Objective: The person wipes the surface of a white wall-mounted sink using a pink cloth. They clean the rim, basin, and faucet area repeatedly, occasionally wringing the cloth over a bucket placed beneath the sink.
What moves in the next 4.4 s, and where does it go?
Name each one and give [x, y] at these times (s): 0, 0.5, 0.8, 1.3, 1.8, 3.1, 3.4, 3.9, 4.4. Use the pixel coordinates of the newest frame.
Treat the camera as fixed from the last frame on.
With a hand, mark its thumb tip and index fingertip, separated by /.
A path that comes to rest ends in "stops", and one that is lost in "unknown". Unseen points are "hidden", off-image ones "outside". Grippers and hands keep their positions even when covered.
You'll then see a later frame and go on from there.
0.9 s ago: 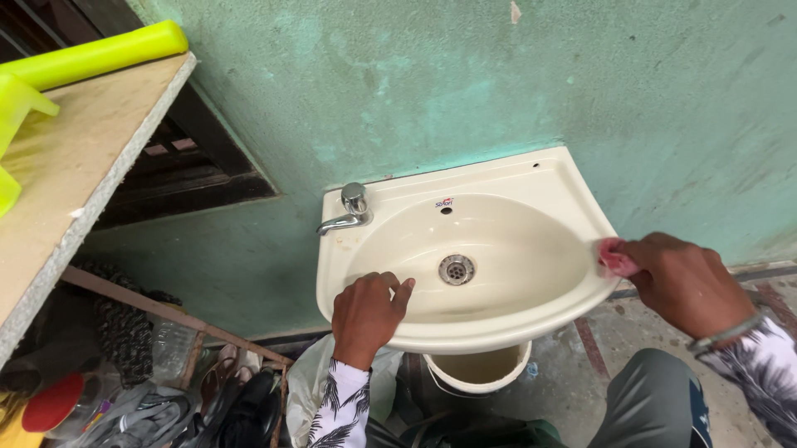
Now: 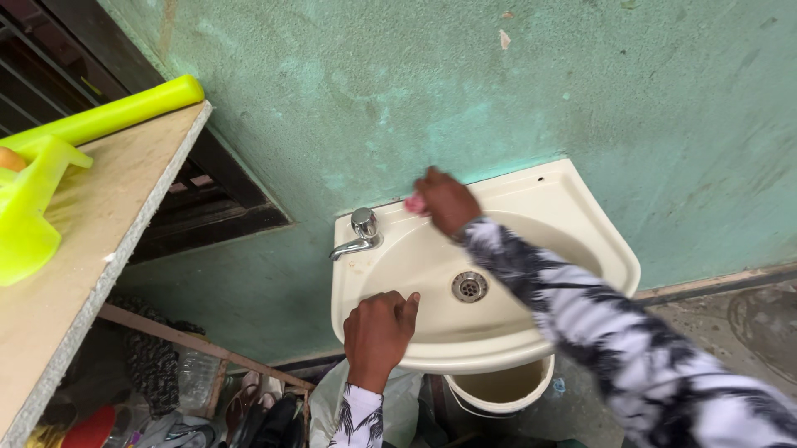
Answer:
pink cloth: [416, 204] [552, 161] [457, 192] [523, 174] [517, 174] [456, 190] [457, 191] [523, 174] [462, 200]
right hand: [427, 210]/[419, 195] [560, 173]/[558, 156] [474, 198]/[463, 189] [535, 178]/[527, 177] [532, 183]/[526, 174] [459, 187]/[453, 185] [472, 195]/[457, 195] [529, 180]/[525, 174] [470, 201]/[463, 200]

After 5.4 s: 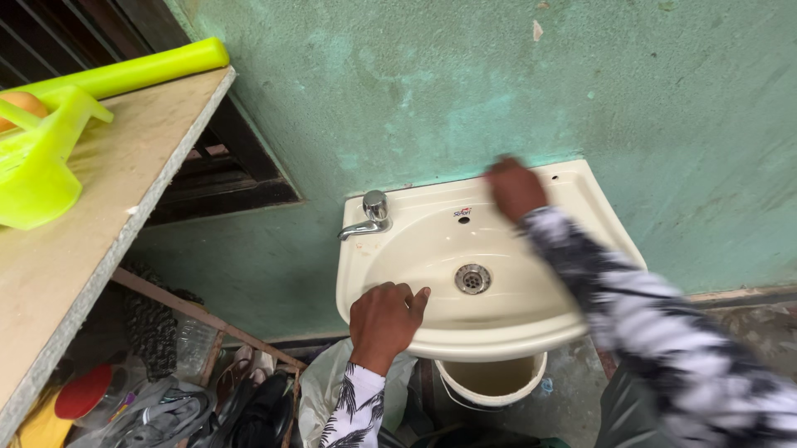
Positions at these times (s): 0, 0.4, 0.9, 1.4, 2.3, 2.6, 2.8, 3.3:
pink cloth: [498, 182] [506, 177] [562, 167] [456, 191] [445, 192] [558, 169] [573, 180] [613, 210]
left hand: [426, 292]/[408, 312] [444, 303]/[425, 312] [457, 312]/[425, 314] [457, 311]/[426, 314] [456, 311]/[427, 313] [456, 311]/[426, 311] [456, 311]/[427, 310] [457, 309]/[433, 310]
right hand: [499, 182]/[491, 177] [515, 179]/[510, 178] [572, 175]/[566, 171] [472, 206]/[465, 197] [461, 198]/[450, 195] [566, 177]/[557, 176] [577, 183]/[577, 185] [611, 216]/[609, 207]

